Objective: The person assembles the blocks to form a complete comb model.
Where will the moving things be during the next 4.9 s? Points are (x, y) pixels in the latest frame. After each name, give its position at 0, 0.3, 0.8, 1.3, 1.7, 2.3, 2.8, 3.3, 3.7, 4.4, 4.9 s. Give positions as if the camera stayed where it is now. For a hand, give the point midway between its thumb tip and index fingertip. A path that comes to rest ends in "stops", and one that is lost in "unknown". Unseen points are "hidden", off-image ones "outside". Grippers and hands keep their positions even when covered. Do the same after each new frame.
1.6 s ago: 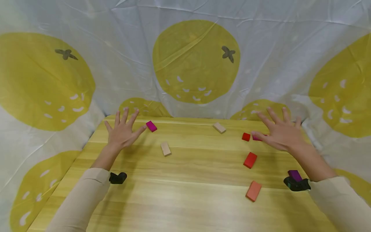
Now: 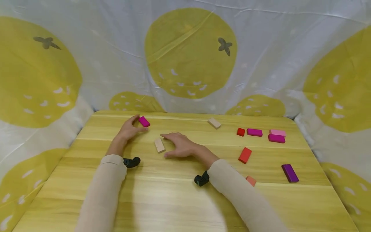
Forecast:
magenta block: (144, 121) (145, 121) (145, 121) (155, 118) (174, 116) (186, 119) (188, 119) (191, 119) stops
plain wooden block: (159, 145) (159, 145) (163, 145) (178, 133) (187, 130) (191, 131) stops
left hand: (139, 121) (140, 121) (141, 121) (151, 118) (170, 116) (181, 118) (183, 117) (185, 118) (185, 118) (187, 121) unknown
right hand: (158, 145) (155, 145) (159, 146) (175, 134) (183, 130) (188, 130) (189, 130) (188, 130) (188, 130) (202, 119) (212, 121)

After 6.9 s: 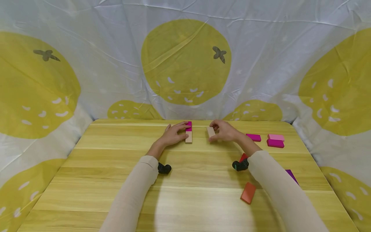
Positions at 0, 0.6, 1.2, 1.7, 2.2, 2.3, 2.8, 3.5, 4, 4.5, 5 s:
plain wooden block: (211, 133) (202, 140) (192, 148) (190, 149) stops
right hand: (205, 134) (196, 141) (186, 150) (185, 150) (185, 151) (185, 151) (185, 152) (187, 147) (207, 134) (226, 132) (234, 136)

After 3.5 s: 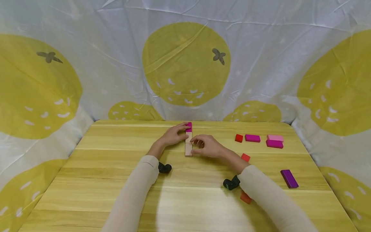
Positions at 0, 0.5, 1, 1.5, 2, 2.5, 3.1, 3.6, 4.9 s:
small red cube: (239, 138) (239, 138) (239, 138) (239, 138) (239, 137) (232, 136) (219, 142) (205, 150) (190, 160)
right hand: (187, 148) (207, 135) (226, 132) (234, 136) (234, 138) (228, 138) (214, 144) (201, 152) (186, 162)

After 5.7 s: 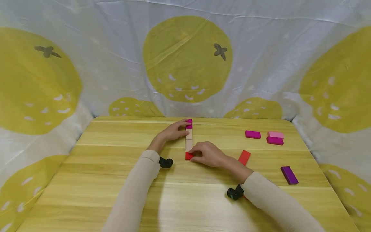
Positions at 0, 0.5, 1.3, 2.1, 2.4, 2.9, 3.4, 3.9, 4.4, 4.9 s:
salmon orange block: (248, 189) (248, 189) (248, 189) (248, 189) (248, 189) (248, 189) (248, 188) (244, 184) (220, 174) (200, 171)
right hand: (186, 158) (185, 158) (197, 153) (220, 160) (225, 172) (236, 187) (238, 192) (235, 185) (213, 176) (193, 173)

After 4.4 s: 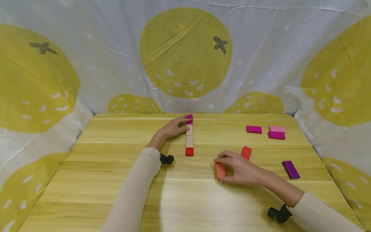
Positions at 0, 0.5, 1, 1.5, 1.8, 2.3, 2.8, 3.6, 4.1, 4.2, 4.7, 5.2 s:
salmon orange block: (220, 170) (200, 168) (191, 166) (189, 164) stops
right hand: (213, 172) (193, 170) (183, 168) (186, 167) (185, 167) (185, 167) (186, 166) (216, 155) (233, 154) (235, 155) (242, 154) (235, 154)

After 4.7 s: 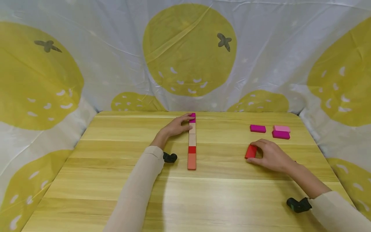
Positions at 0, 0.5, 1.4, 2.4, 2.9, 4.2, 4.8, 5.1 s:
red rectangular block: (251, 152) (245, 152) (222, 161) (195, 180) (192, 180) stops
right hand: (245, 153) (238, 153) (215, 162) (188, 182) (187, 184) (192, 181) (216, 155) (232, 137)

